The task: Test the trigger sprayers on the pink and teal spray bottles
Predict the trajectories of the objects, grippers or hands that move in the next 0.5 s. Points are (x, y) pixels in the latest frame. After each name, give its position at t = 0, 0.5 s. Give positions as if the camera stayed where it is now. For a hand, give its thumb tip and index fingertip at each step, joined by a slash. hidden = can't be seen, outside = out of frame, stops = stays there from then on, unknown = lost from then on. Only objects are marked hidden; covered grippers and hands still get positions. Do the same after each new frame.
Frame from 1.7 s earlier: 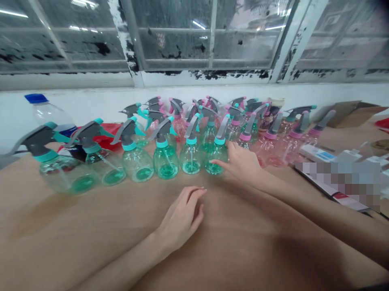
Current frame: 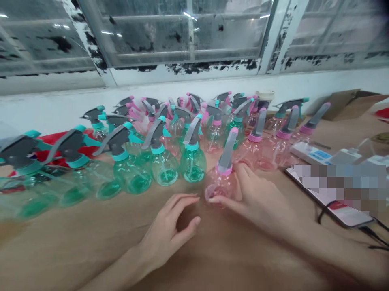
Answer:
pink spray bottle with grey trigger head: (223, 178) (176, 213)
left hand: (196, 218)/(200, 201) (190, 202)/(191, 177)
right hand: (214, 194)/(225, 171) (166, 261)/(178, 199)

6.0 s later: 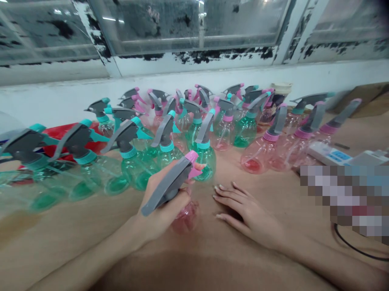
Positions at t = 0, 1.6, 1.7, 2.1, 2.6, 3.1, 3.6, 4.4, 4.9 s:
pink spray bottle with grey trigger head: hidden hidden hidden (196, 200) (261, 193) (244, 178) (237, 156) (233, 150) (233, 150)
right hand: (222, 217)/(212, 200) (222, 216)/(214, 200) (222, 215)/(214, 201) (218, 230)/(213, 201) unknown

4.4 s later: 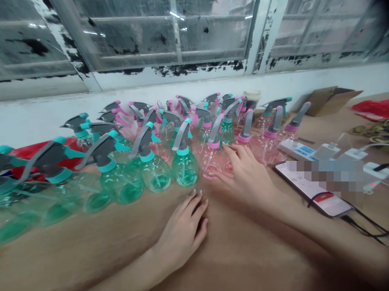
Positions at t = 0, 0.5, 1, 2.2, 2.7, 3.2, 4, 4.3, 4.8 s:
pink spray bottle with grey trigger head: (242, 143) (242, 143) (242, 150) (158, 234) (159, 224) (158, 224) (165, 220) (162, 220) (161, 219)
left hand: (203, 220)/(208, 203) (202, 215)/(207, 200) (203, 214)/(207, 199) (174, 207)/(178, 191) (171, 211)/(177, 193) (169, 208)/(179, 192) (178, 203)/(181, 179) (174, 209)/(181, 183) (172, 206)/(173, 199)
right hand: (216, 168)/(221, 145) (244, 146)/(250, 131) (236, 151)/(245, 144) (178, 284)/(172, 209) (211, 227)/(206, 208) (212, 221)/(206, 206) (214, 222)/(205, 203) stops

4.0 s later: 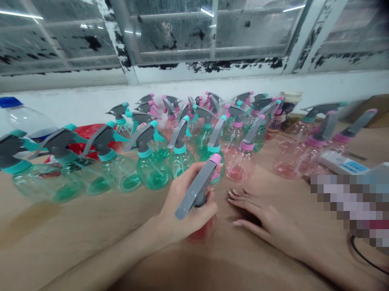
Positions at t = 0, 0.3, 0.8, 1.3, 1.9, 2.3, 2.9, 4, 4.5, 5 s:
left hand: (210, 196)/(216, 173) (209, 200)/(217, 177) (208, 197)/(211, 190) (209, 194)/(216, 171) (207, 198)/(220, 176) (208, 194)/(212, 188) (208, 196)/(215, 168) unknown

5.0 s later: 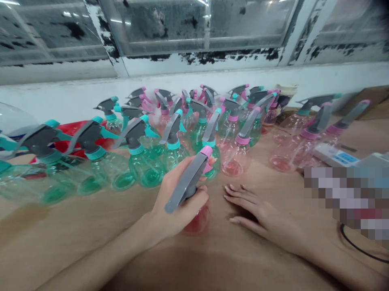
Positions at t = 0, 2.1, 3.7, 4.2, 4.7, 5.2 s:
pink spray bottle with grey trigger head: hidden (227, 206) (268, 148) stops
pink spray bottle with grey trigger head: (299, 145) (299, 145) (299, 145) (293, 139) (324, 162) (220, 209)

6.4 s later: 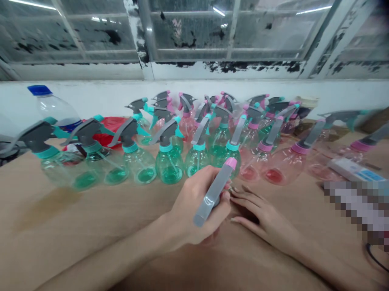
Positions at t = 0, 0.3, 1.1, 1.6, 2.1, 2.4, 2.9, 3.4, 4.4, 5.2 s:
pink spray bottle with grey trigger head: (211, 210) (212, 207) (211, 209) (209, 207) (210, 203) (210, 203) (210, 201) stops
left hand: (224, 195)/(230, 192) (222, 195)/(231, 177) (221, 198)/(233, 180) (217, 196)/(230, 183) (221, 192)/(229, 174) (218, 195)/(231, 178) (217, 196)/(228, 187) (215, 190)/(228, 176) (215, 193)/(228, 180) (218, 189)/(230, 178)

